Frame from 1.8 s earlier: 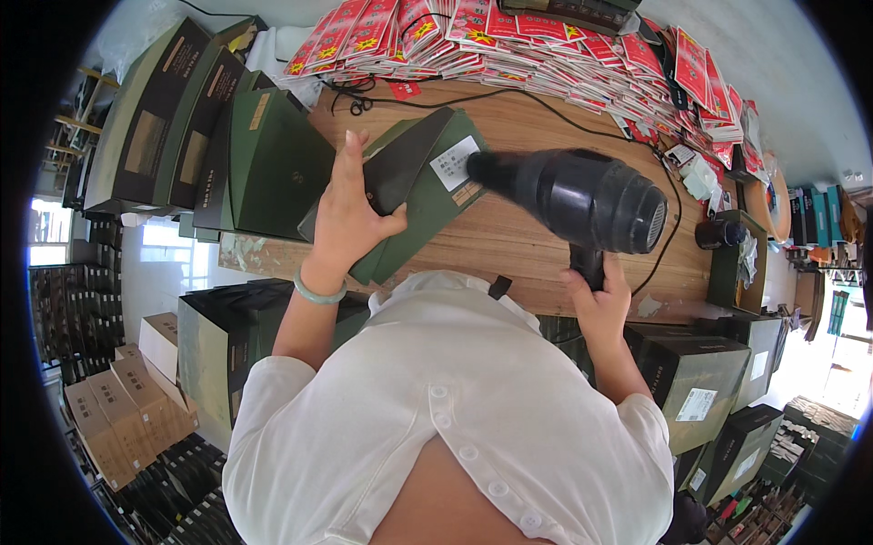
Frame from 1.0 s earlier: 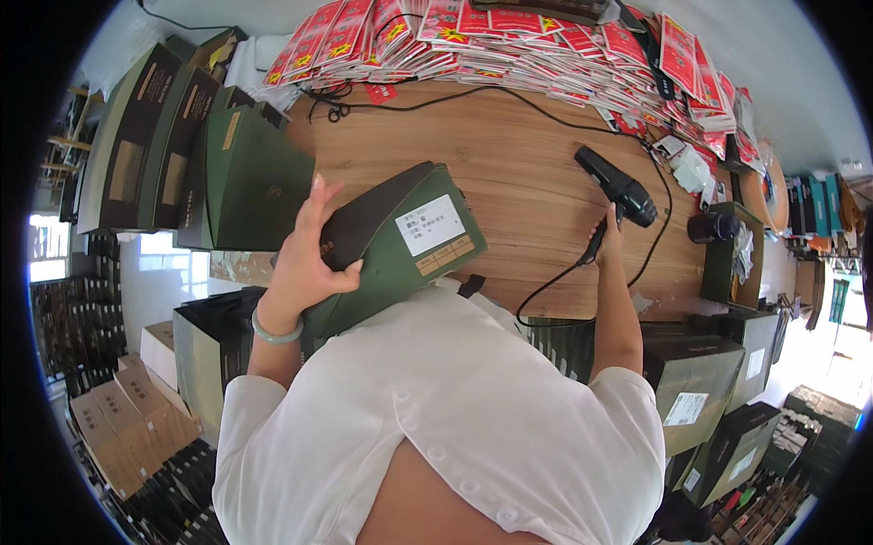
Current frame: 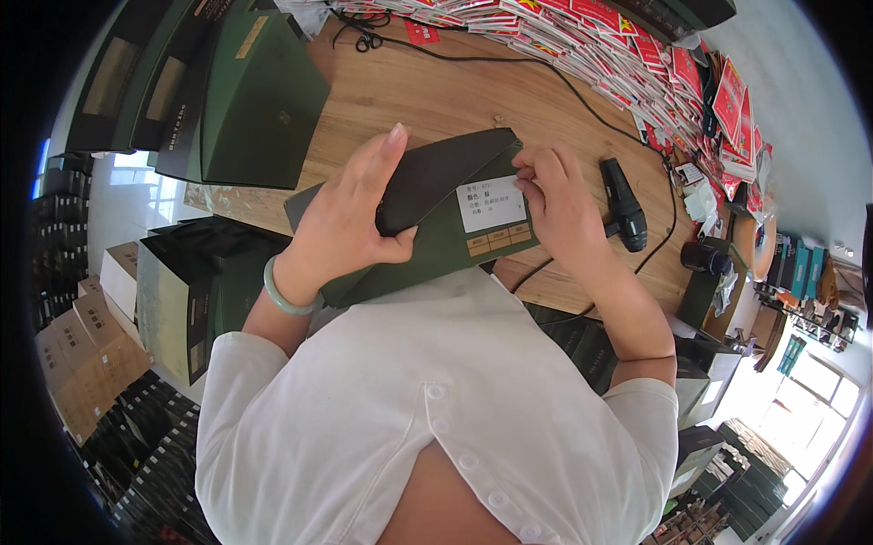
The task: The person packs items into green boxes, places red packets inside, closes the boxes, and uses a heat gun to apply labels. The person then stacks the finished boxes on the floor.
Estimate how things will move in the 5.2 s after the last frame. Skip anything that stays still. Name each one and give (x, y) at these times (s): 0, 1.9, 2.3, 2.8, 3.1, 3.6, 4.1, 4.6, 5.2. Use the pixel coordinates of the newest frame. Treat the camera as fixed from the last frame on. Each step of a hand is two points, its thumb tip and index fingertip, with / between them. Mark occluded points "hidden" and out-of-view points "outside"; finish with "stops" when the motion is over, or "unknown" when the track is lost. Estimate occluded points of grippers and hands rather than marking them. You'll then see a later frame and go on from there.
green and black shoebox: (416, 218) (423, 208) (433, 179) (557, 115) stops
small white label: (491, 203) (495, 215) (579, 216) (647, 191) (578, 177) (492, 164) (399, 191) (390, 195) (388, 192)
green and black shoebox: (252, 102) (252, 102) (252, 102) (252, 102) (252, 101) (292, 128) (335, 179) stops
left hand: (402, 225)/(405, 124) (403, 215)/(396, 104) (419, 187)/(418, 77) outside (258, 98)/(197, 54) (279, 179)/(272, 74) (320, 247)/(344, 166) (322, 251)/(365, 210) (339, 244)/(388, 210)
right hand: (526, 184)/(520, 164) (551, 202)/(548, 195) (602, 204)/(611, 199) (637, 192)/(662, 195) (578, 186)/(604, 181) (492, 179)/(536, 145) (406, 197)/(432, 163) (403, 200)/(424, 168) (402, 184)/(414, 167)

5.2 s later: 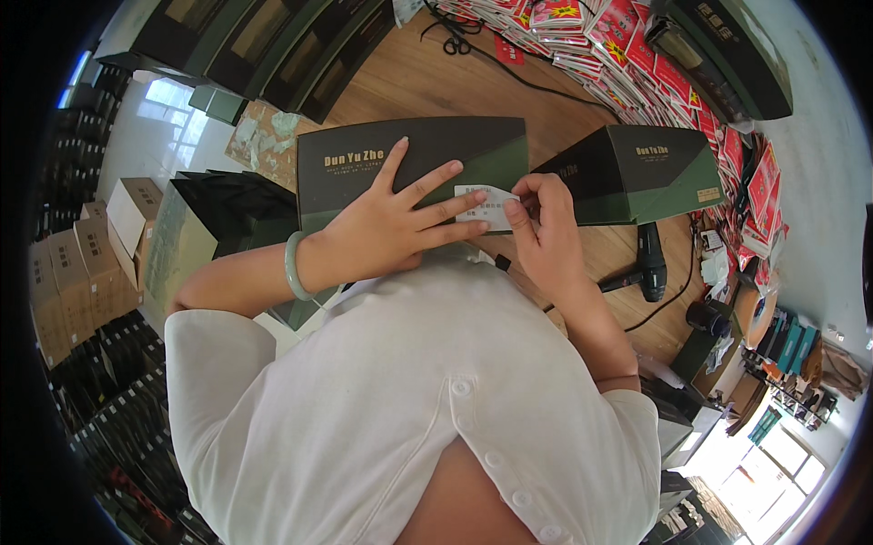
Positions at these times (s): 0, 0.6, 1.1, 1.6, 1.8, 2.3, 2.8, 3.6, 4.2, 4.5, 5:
small white label: (487, 208) (485, 209) (484, 206) (485, 203) (485, 201) (486, 197) (484, 243) (322, 379) (269, 423) (241, 431) (219, 479)
green and black shoebox: (413, 177) (414, 175) (415, 173) (415, 173) (412, 173) (414, 168) (411, 210) (349, 312) (280, 415) (255, 430) (223, 482)
left hand: (417, 243)/(485, 226) (424, 248)/(462, 226) (424, 243)/(449, 233) (379, 211)/(396, 198) (372, 211)/(392, 198) (288, 153)/(292, 125) (286, 227)/(317, 207) (321, 343)/(314, 327) (301, 460)/(293, 446) (282, 473)/(277, 460) (275, 486)/(276, 477)
right hand: (504, 206)/(519, 193) (453, 249)/(496, 173) (476, 251)/(524, 181) (404, 168)/(470, 89) (423, 163)/(489, 90) (582, 131)/(562, 111) (496, 210)/(512, 152) (321, 377)/(335, 359) (232, 421)/(250, 416) (212, 432)/(227, 424) (198, 486)/(204, 479)

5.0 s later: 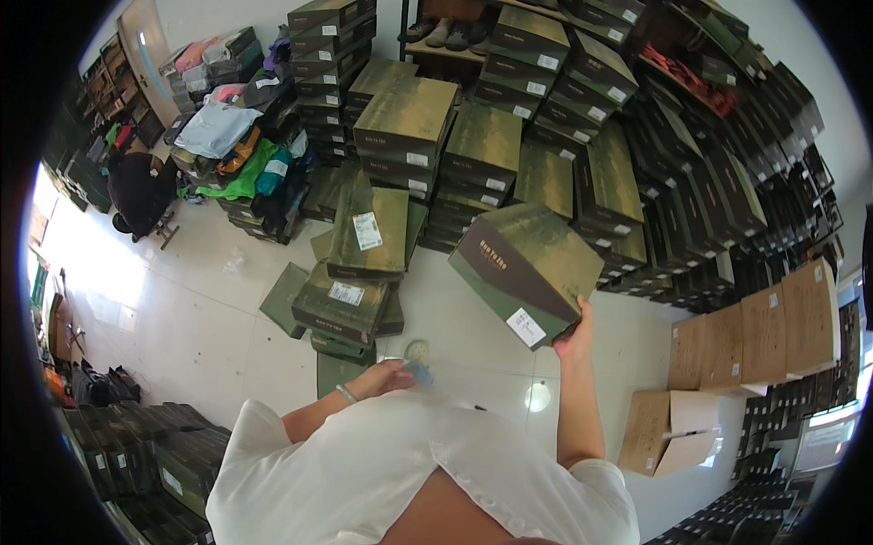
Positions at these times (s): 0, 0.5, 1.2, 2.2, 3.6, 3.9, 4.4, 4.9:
small white label: (525, 327) (521, 171) hidden hidden hidden hidden hidden hidden
green and black shoebox: (527, 272) (505, 126) (483, 147) hidden hidden hidden hidden hidden
left hand: (402, 360)/(408, 362) (395, 270)/(400, 273) (435, 282)/(434, 284) (449, 490)/(446, 484) unknown
right hand: (582, 298)/(567, 294) (556, 146)/(550, 144) (531, 141)/(511, 148) (364, 314)/(360, 302) (264, 490)/(257, 481) (258, 513)/(253, 505) (239, 525)/(236, 522) outside

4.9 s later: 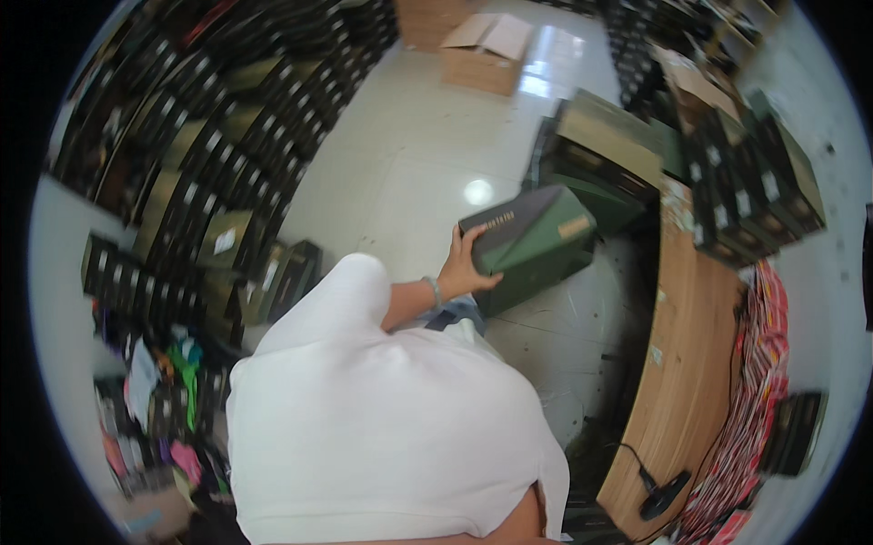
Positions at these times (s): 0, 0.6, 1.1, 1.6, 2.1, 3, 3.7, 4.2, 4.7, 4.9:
green and black shoebox: (529, 247) (306, 212) (211, 255) hidden hidden hidden hidden hidden hidden hidden
empty olive green shoebox: (610, 139) (610, 139) (610, 139) (610, 139) (610, 139) (656, 277) (704, 334) (710, 337) (715, 340) (716, 341)
left hand: (496, 280)/(481, 229) (270, 248)/(279, 276) (297, 245)/(309, 255) (475, 205)/(471, 179) (551, 126)/(546, 137) (615, 217)/(612, 236) (683, 278)/(675, 282) (737, 294)/(737, 287) (735, 282)/(726, 273) (709, 274)/(696, 274)
right hand: (546, 423)/(550, 424) (491, 344)/(494, 344) (479, 346)/(479, 348) (458, 421)/(457, 422) (442, 437)/(440, 435) (544, 408)/(543, 411) (607, 420)/(604, 422) (691, 350)/(678, 348) (696, 376)/(686, 395) (695, 378)/(683, 391)

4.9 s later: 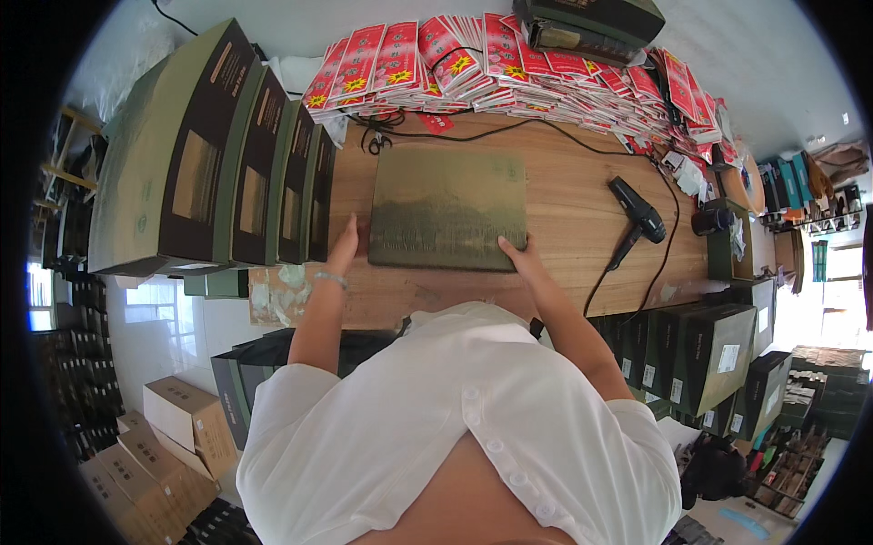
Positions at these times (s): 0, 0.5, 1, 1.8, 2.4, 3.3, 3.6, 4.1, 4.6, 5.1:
empty olive green shoebox: (449, 208) (441, 228) (420, 202) (386, 195) (391, 182) (415, 186) stops
green shoebox with shipping label: (715, 357) (715, 357) (715, 357) (715, 357) (715, 357) (717, 352) (722, 357) (711, 347) (696, 305) (626, 230)
left hand: (351, 217)/(352, 223) (349, 255)/(355, 252) (354, 262)/(348, 255) (320, 290)/(310, 281) (325, 270)/(308, 254) (559, 280)/(551, 273) (608, 259)/(600, 260) (711, 288)/(697, 302) (661, 245)/(658, 262) (522, 213)/(541, 215)
right hand: (503, 235)/(514, 231) (528, 250)/(508, 255) (552, 169)/(514, 167) (503, 163)/(506, 157) (552, 265)/(553, 267) (688, 414)/(673, 403) (687, 411)/(671, 398) (692, 398)/(677, 394) (680, 379)/(699, 373) (661, 336)/(696, 298)

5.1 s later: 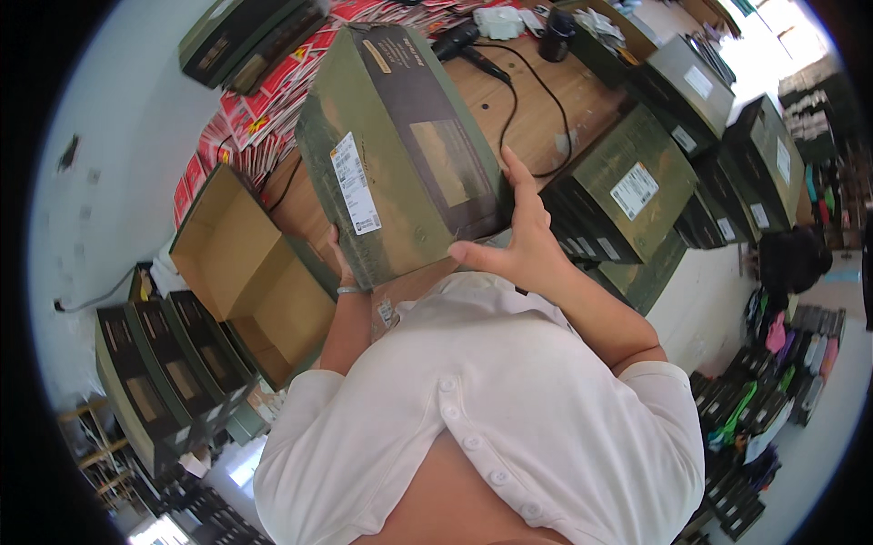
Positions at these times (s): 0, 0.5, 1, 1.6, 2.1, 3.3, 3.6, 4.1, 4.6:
green shoebox with shipping label: (402, 157) (397, 184) (404, 174) (408, 170) (384, 135) stops
red printed packet: hidden hidden hidden hidden (400, 174) (492, 102) stops
white tissue wrapping sheet: hidden hidden hidden hidden (407, 210) (430, 198) (436, 191) (456, 192) (456, 190)
left hand: (328, 224)/(357, 204) (384, 223)/(405, 222) (334, 208)/(334, 222) (330, 230)/(360, 226) (359, 230)/(362, 224) (420, 220)/(421, 216) (435, 207)/(430, 197) (405, 231)/(403, 217) (384, 215)/(378, 204)
right hand: (457, 253)/(508, 156) (483, 133)/(470, 139) (457, 172)/(466, 167) (489, 95)/(483, 123) (441, 171)/(430, 147) (443, 187)/(425, 176) (452, 197)/(446, 185) (502, 168)/(499, 168) (507, 177)/(505, 172)

